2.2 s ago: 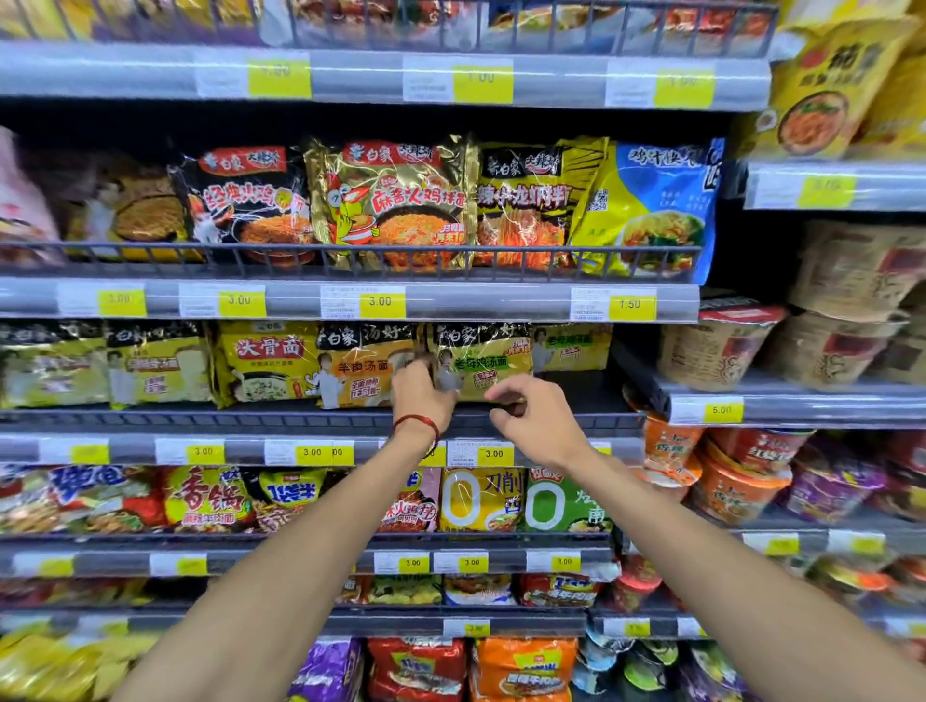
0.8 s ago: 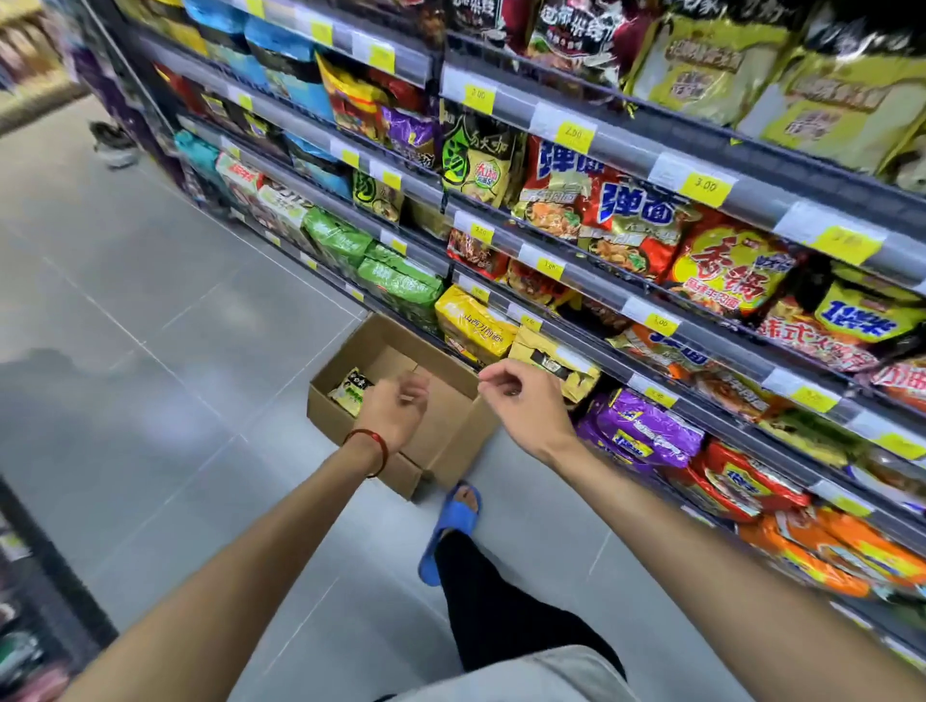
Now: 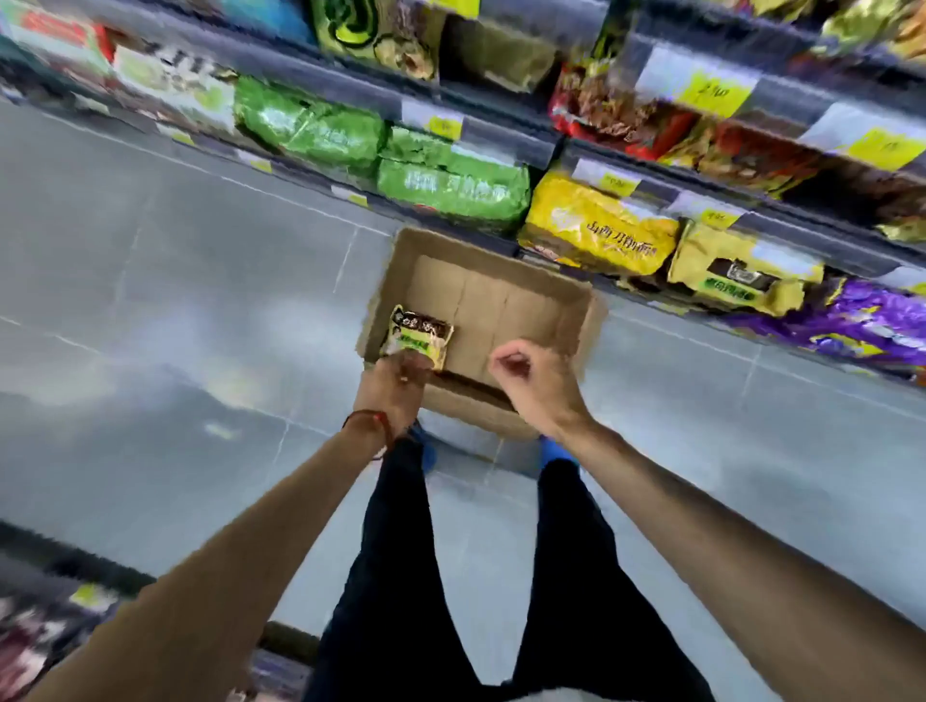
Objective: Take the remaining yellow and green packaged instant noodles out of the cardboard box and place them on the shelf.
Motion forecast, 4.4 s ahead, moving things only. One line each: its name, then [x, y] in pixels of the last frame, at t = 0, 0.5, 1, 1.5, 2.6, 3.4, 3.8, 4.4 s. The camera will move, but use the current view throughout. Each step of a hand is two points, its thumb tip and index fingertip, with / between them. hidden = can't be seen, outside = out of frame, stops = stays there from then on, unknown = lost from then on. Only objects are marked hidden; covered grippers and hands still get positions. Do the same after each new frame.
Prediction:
yellow-green noodle packet with black top: [418, 337] [418, 337] [419, 339] [439, 346] [491, 354] [596, 412] [713, 549] outside
yellow-green noodle packet with black top: hidden hidden hidden [403, 323] [436, 345] [478, 397] [549, 491] outside
left hand: [414, 375]/[431, 369] [387, 365]/[400, 363] [396, 337]/[406, 328] [407, 339]/[404, 330] [428, 350]/[411, 341] [457, 414]/[457, 399] [513, 507]/[509, 487] outside
right hand: [495, 365]/[491, 363] [430, 368]/[428, 368] [418, 350]/[440, 351] [439, 351]/[469, 349] [488, 359]/[505, 359] [603, 431]/[627, 421] [718, 590]/[752, 580] outside

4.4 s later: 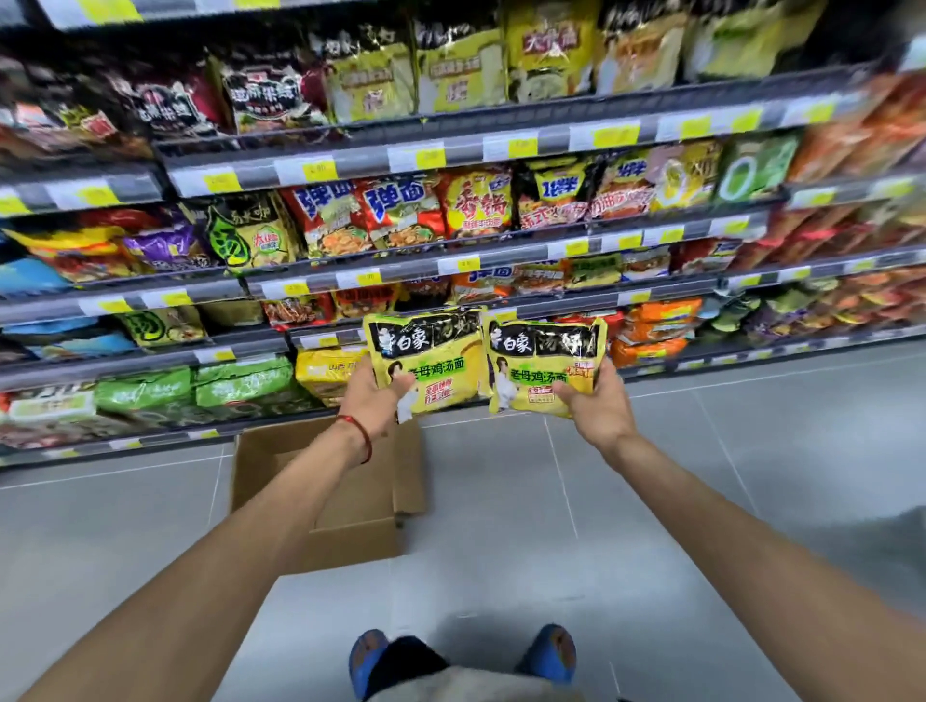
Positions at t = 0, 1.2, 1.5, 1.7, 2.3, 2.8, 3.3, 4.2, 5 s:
yellow-green noodle packet with black top: [544, 365] [856, 84] [895, 35] [894, 21] [866, 8] [807, 23] [806, 20] hidden hidden
yellow-green noodle packet with black top: [428, 360] [708, 86] [758, 56] [778, 36] [746, 28] [737, 34] [752, 36] [805, 25] [823, 27]
left hand: [415, 367]/[374, 351] [708, 86]/[682, 97] [751, 62]/[753, 61] [770, 41]/[773, 45] [750, 11]/[711, 27] [750, 12]/[697, 34] [760, 17]/[709, 20] [812, 14]/[780, 24] [816, 45]/[791, 57]
right hand: [551, 385]/[569, 363] [864, 101]/[879, 91] [912, 45]/[923, 47] [910, 30]/[922, 30] outside [825, 30]/[843, 17] [805, 51]/[836, 27] [870, 54]/[865, 35] [888, 57]/[879, 40]

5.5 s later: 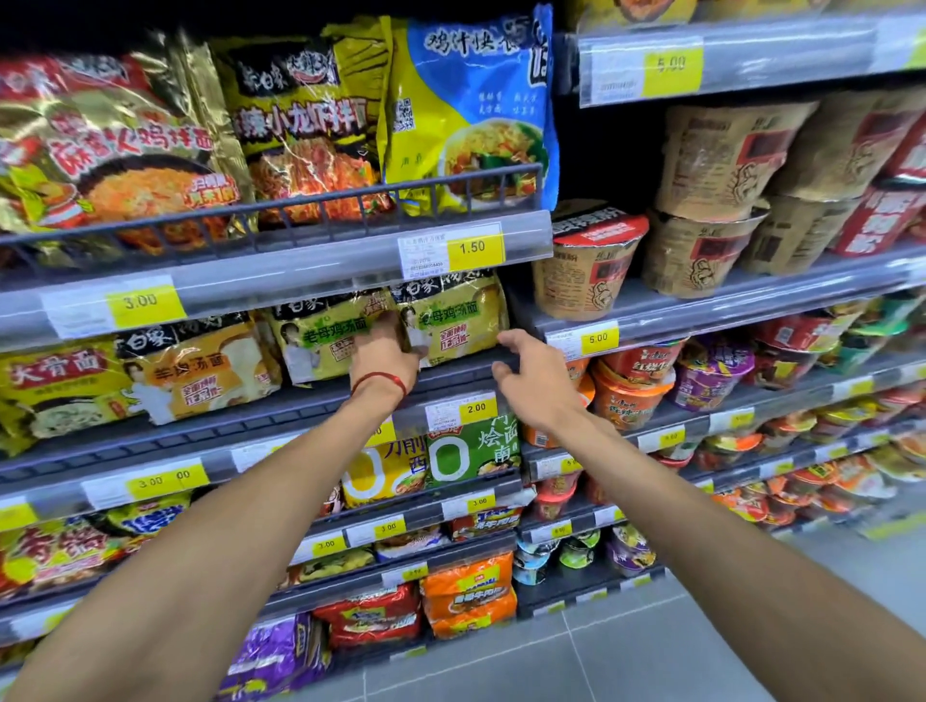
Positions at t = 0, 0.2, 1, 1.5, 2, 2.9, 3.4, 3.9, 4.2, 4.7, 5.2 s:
yellow-green noodle packet with black top: [328, 336] [328, 336] [328, 336] [328, 336] [328, 336] [333, 336] [339, 337] [341, 336] [335, 335] [342, 330] [350, 328]
left hand: [430, 349]/[406, 336] [414, 342]/[413, 335] [405, 351]/[389, 344] [409, 345]/[384, 335] [431, 336]/[406, 308] [330, 360]/[331, 327] [316, 367]/[292, 344] [302, 361]/[282, 365] [286, 354]/[277, 353] [356, 367]/[291, 335] [369, 347]/[289, 332]
right hand: [500, 365]/[502, 337] [481, 348]/[494, 343] [474, 344]/[501, 326] [488, 345]/[503, 321] [473, 344]/[486, 345] [421, 360]/[424, 357] [376, 362]/[399, 350] [394, 358]/[405, 340] [408, 358]/[398, 350] [443, 350]/[454, 344] [443, 341]/[443, 333]

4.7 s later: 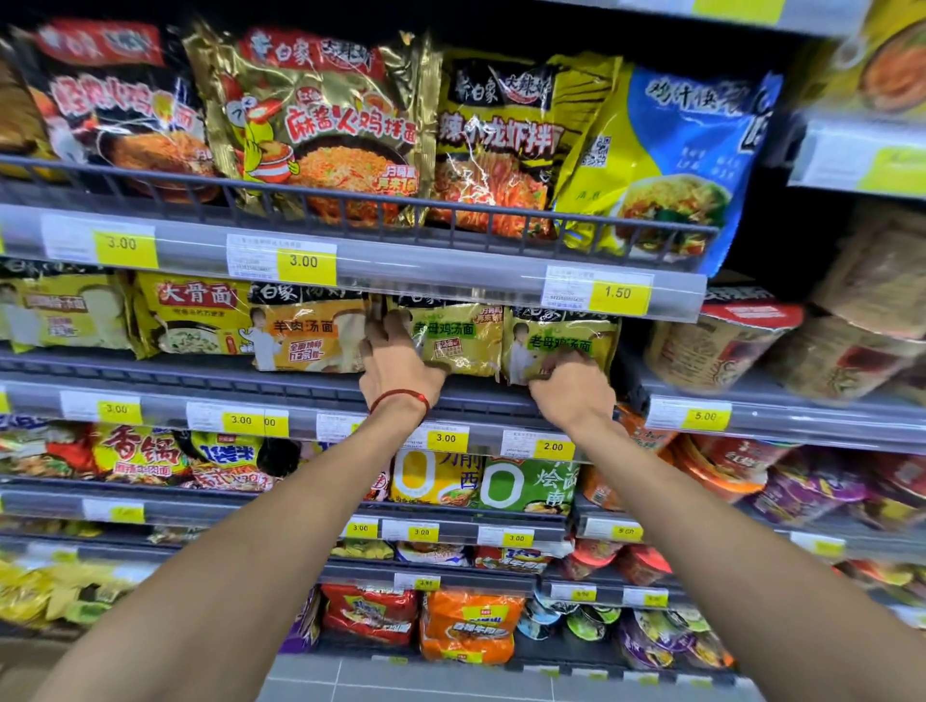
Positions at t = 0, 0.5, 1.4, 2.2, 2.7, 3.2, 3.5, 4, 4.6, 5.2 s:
orange and white noodle packet with black top: [308, 329] [308, 329] [308, 329] [308, 329] [307, 332] [320, 333] [315, 333] [306, 328] [319, 328] [325, 339]
left hand: [448, 371]/[399, 324] [463, 355]/[396, 319] [458, 347]/[396, 319] [299, 359]/[293, 352] [249, 340]/[256, 325] [272, 341]/[264, 346] [278, 338]/[258, 351] [253, 348]/[254, 341] [200, 336]/[209, 320] [210, 354]/[229, 344]
right hand: [537, 380]/[547, 376] [539, 371]/[539, 363] [528, 364]/[590, 350] [384, 356]/[398, 370] [373, 361]/[376, 341] [380, 348]/[395, 350] [368, 364]/[380, 355] [287, 354]/[329, 374] [295, 345]/[343, 371] [285, 344]/[305, 335]

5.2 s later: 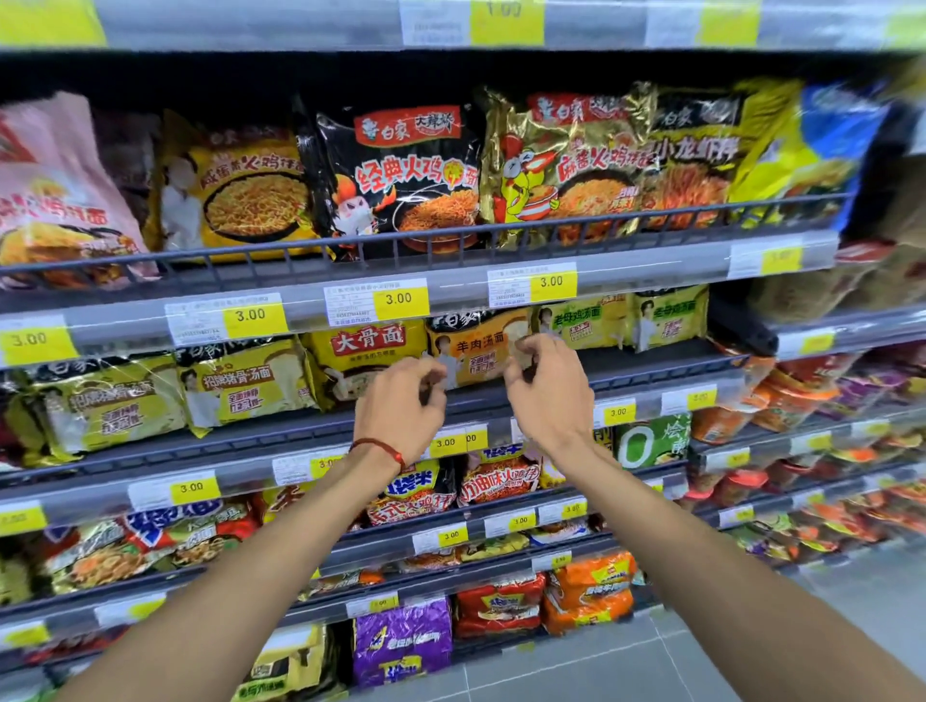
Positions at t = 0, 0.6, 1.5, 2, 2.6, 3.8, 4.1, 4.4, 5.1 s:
left hand: [437, 386]/[448, 373] [624, 217]/[640, 202] outside outside outside outside outside outside outside
right hand: [511, 360]/[517, 349] [681, 196]/[668, 194] outside outside outside outside outside outside outside

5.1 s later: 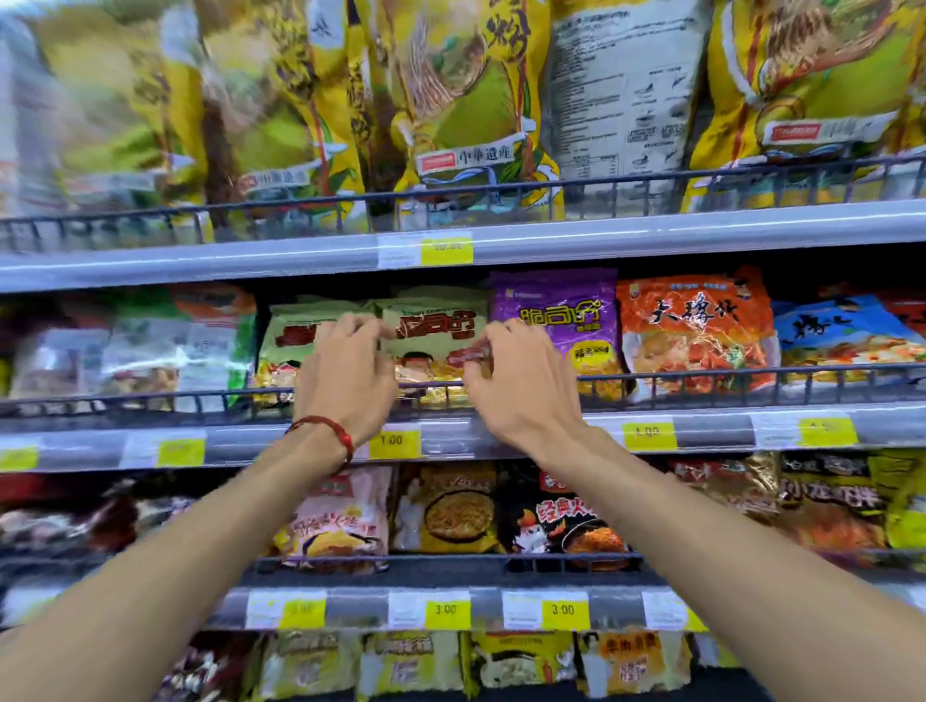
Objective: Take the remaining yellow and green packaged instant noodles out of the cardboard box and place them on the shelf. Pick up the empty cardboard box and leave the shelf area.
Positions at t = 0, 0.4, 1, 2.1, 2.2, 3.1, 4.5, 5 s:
left hand: [382, 352]/[391, 336] [326, 367]/[324, 330] [339, 383]/[330, 322] [346, 378]/[336, 341] [335, 366]/[339, 347] outside outside outside
right hand: [471, 359]/[480, 347] [401, 367]/[447, 333] [392, 372]/[452, 313] [399, 350]/[435, 351] [398, 353]/[428, 355] outside outside outside

